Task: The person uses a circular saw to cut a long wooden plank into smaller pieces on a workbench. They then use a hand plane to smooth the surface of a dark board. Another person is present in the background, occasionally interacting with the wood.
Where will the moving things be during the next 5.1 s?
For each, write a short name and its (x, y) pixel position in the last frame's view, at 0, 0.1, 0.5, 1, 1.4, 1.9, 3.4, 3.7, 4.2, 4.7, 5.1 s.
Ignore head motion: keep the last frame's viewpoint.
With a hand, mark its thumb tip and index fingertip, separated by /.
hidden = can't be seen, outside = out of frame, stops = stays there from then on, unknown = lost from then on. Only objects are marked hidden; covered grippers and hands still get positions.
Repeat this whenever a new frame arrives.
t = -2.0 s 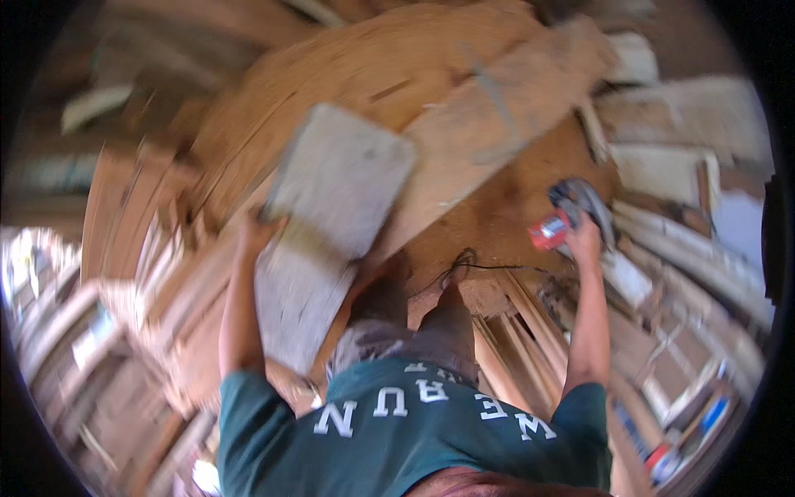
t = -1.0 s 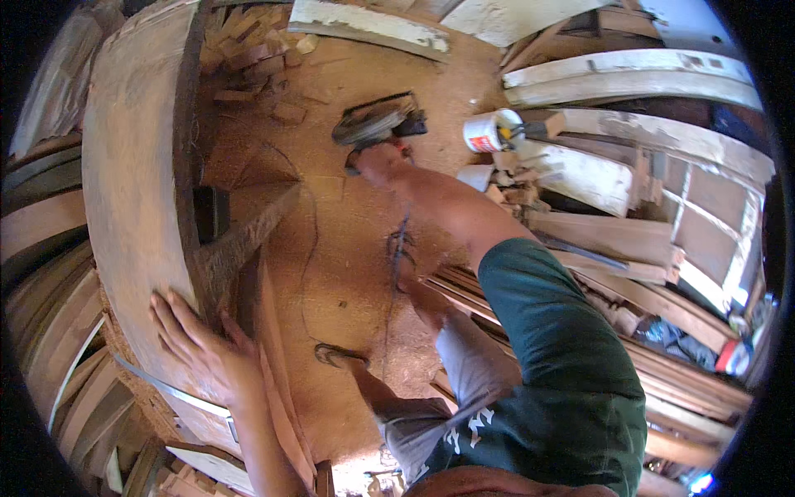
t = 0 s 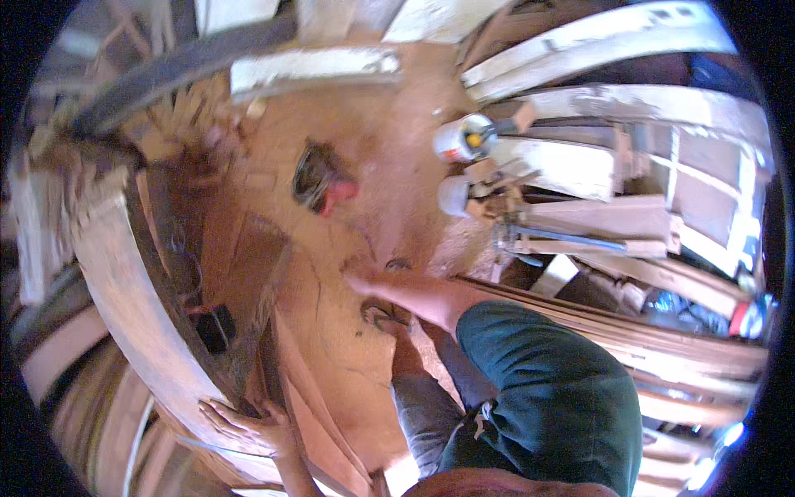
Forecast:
wide notched board, weathered gray with one dark face: outside outside outside outside outside outside outside outside outside (309, 480) (311, 474)
hand saw with red handle: hidden hidden hidden hidden hidden hidden (702, 83) (722, 74) hidden outside outside
left hand: (254, 395)/(209, 400) (256, 394)/(209, 399) (258, 366)/(200, 373) (450, 272)/(405, 232) (465, 160)/(434, 131) (386, 79)/(361, 94) (428, 204)/(415, 219) (396, 324)/(385, 318) (392, 408)/(380, 403) (379, 483)/(391, 481) (376, 479)/(378, 471)
right hand: (349, 272)/(350, 265) (377, 287)/(377, 279) (499, 291)/(499, 284) (519, 293)/(518, 290) (618, 123)/(613, 117) (610, 92)/(607, 92) (720, 95)/(720, 106) unknown

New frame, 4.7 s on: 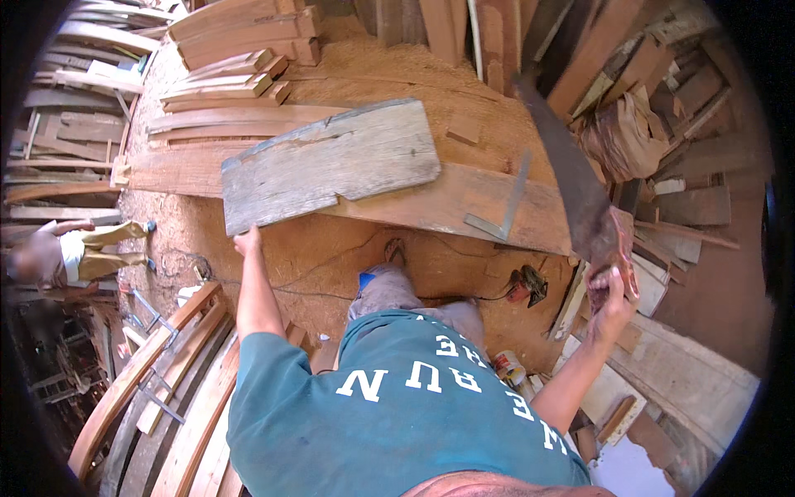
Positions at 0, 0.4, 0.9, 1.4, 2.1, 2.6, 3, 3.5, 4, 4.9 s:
wide notched board, weathered gray with one dark face: (330, 162) (328, 165) (303, 182) (276, 134) (249, 153) (244, 142) (238, 141) (235, 135) stops
hand saw with red handle: (584, 199) (462, 127) (419, 130) (368, 120) (294, 154) (296, 155) (301, 156) (286, 150) (279, 137) (266, 145)
left hand: (255, 224)/(242, 235) (251, 219)/(254, 223) (352, 271)/(326, 270) (263, 236)/(266, 194) (259, 182)/(242, 164) (251, 167)/(233, 164) (248, 163)/(230, 161) (240, 159)/(224, 157) (242, 155)/(228, 152) (238, 151)/(223, 147)
right hand: (616, 269)/(618, 257) (519, 164)/(519, 156) (482, 168)/(483, 161) (433, 162)/(437, 152) (339, 190)/(343, 181) (341, 192)/(345, 183) (346, 191)/(351, 184) (338, 182)/(341, 176) (329, 169)/(334, 165) (322, 176)/(328, 170)

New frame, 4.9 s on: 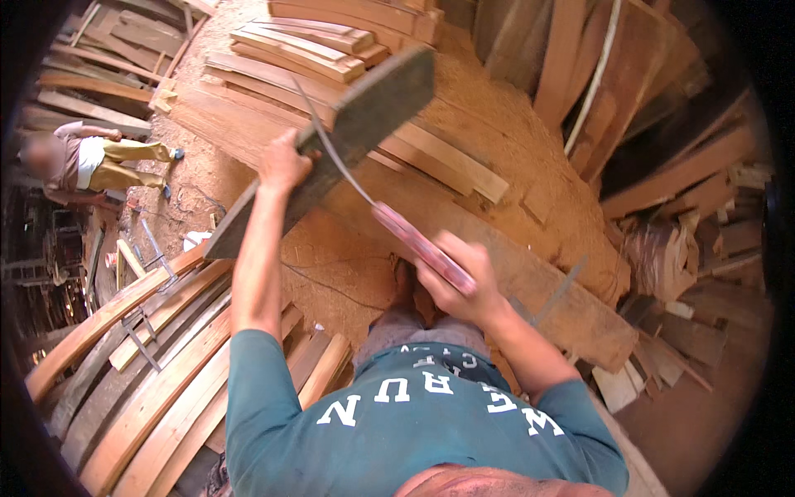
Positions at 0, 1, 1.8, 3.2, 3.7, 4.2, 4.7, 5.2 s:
wide notched board, weathered gray with one dark face: (325, 149) (366, 211) (386, 211) (388, 223) (381, 218) (388, 219) (392, 224) (427, 263)
hand saw with red handle: (373, 203) (445, 162) (412, 198) (459, 300) (476, 308) (470, 275) (509, 248) (604, 302)
left hand: (315, 156)/(298, 143) (372, 245)/(370, 227) (321, 204)/(305, 205) (375, 224)/(358, 218) (369, 218)/(351, 215) (378, 220)/(358, 215) (377, 240)/(363, 228) (435, 309)/(447, 274)
right hand: (425, 268)/(435, 266) (490, 233)/(498, 231) (468, 260)/(476, 258) (480, 324)/(488, 321) (494, 321)/(501, 322) (481, 303)/(493, 304) (523, 293)/(531, 287) (569, 330)/(579, 313)

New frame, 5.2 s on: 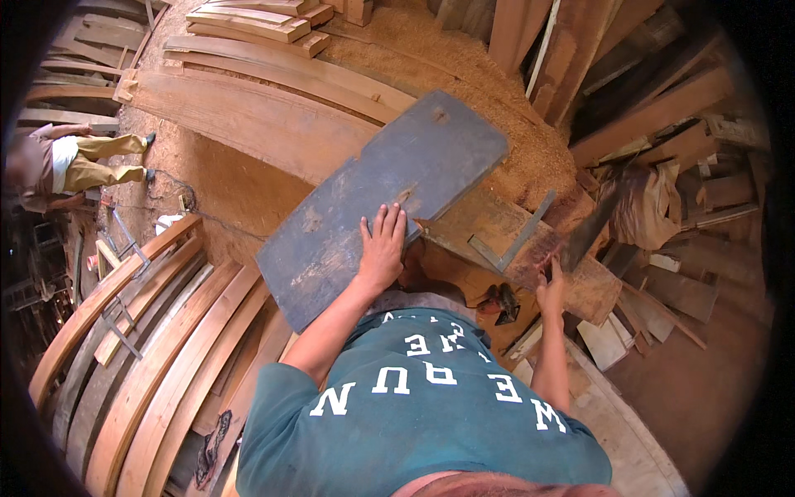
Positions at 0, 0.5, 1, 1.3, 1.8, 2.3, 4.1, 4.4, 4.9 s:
wide notched board, weathered gray with one dark face: (379, 201) (373, 182) (380, 182) (331, 174) (304, 129) (303, 123) hidden hidden hidden
hand saw with red handle: (579, 239) (587, 263) (580, 271) stops
left hand: (392, 251)/(400, 211) (406, 224)/(405, 195) (313, 199)/(312, 218) (281, 216)/(293, 229) (290, 183)/(299, 191) (253, 152)/(255, 160) outside outside outside
right hand: (545, 273)/(555, 254) (543, 295)/(556, 280) (406, 271)/(413, 252) (373, 249)/(378, 227) (407, 165)/(424, 139) (422, 143)/(428, 137) (333, 365)/(332, 366) (313, 325)/(311, 323) (309, 302)/(308, 298)

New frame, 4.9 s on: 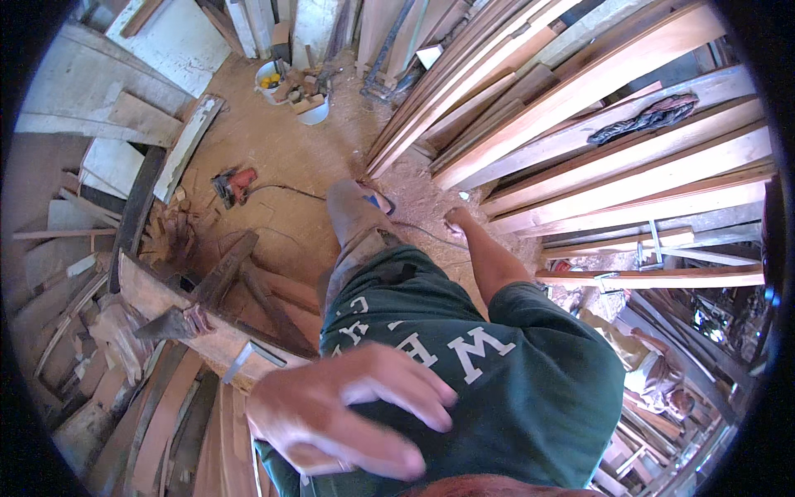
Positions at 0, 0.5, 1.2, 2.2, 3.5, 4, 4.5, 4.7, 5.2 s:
red circular saw: (234, 185) (234, 185) (234, 185) (234, 185) (226, 187) (253, 203) (324, 333) (324, 384) (293, 434)
white-painted plank with side strip: (497, 118) (479, 107) (472, 102) (187, 275) (437, 353) (392, 424) (433, 432) (440, 436) (418, 445)
left hand: (393, 431)/(419, 407) (299, 324)/(296, 318) (326, 272)/(322, 265) (340, 236)/(307, 230) (482, 309)/(496, 313) (445, 389)/(457, 386) (430, 397)/(444, 388) (429, 400)/(442, 393) (411, 402)/(425, 395)
right hand: (438, 215)/(438, 217) (504, 120)/(514, 121) (506, 117)/(504, 109) (264, 262)/(260, 256) (233, 196)/(226, 198) (255, 197)/(249, 198) (311, 305)/(309, 312) (309, 364)/(305, 370) (276, 422)/(274, 422)

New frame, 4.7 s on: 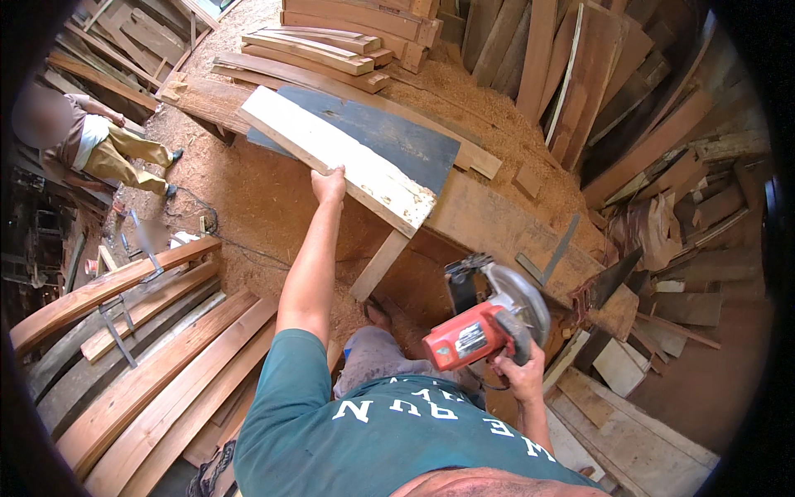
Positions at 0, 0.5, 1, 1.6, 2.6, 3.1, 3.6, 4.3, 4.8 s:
red circular saw: (489, 318) (546, 198) (544, 161) (526, 145) (493, 142) (475, 148) (470, 143) (453, 131) (441, 124)
white-painted plank with side strip: (338, 159) (351, 143) (364, 149) (366, 151) (364, 148) (362, 143) (360, 141) (356, 139) (352, 136)
left hand: (342, 166)/(323, 168) (363, 150)/(342, 154) (369, 158)/(342, 164) (372, 162)/(342, 165) (382, 168)/(342, 155) (387, 171)/(346, 149) (387, 173)/(347, 150) (385, 177)/(348, 153) (382, 179)/(347, 153)
right hand: (497, 359)/(502, 341) (554, 256)/(555, 245) (554, 220)/(552, 208) (537, 204)/(532, 189) (491, 200)/(490, 186) (476, 204)/(472, 187) (475, 197)/(467, 184) (450, 186)/(444, 176) (434, 177)/(429, 167)

